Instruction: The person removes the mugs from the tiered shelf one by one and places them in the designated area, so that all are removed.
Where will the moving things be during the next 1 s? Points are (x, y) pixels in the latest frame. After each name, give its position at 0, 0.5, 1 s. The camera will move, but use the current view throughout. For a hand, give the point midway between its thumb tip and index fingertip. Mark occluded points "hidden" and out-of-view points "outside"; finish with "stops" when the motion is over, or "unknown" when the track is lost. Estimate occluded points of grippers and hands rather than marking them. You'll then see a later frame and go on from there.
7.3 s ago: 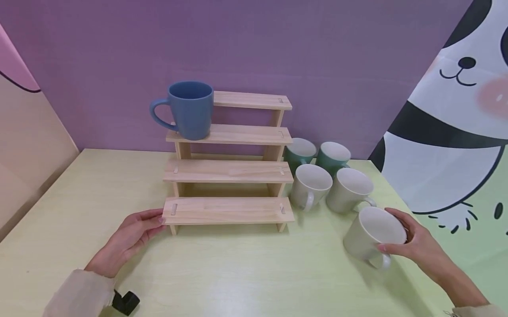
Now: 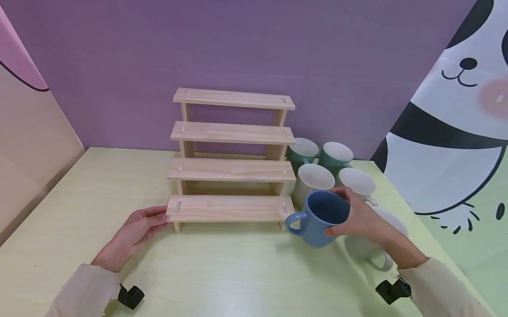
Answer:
right hand: (335, 208) (334, 218) (337, 221)

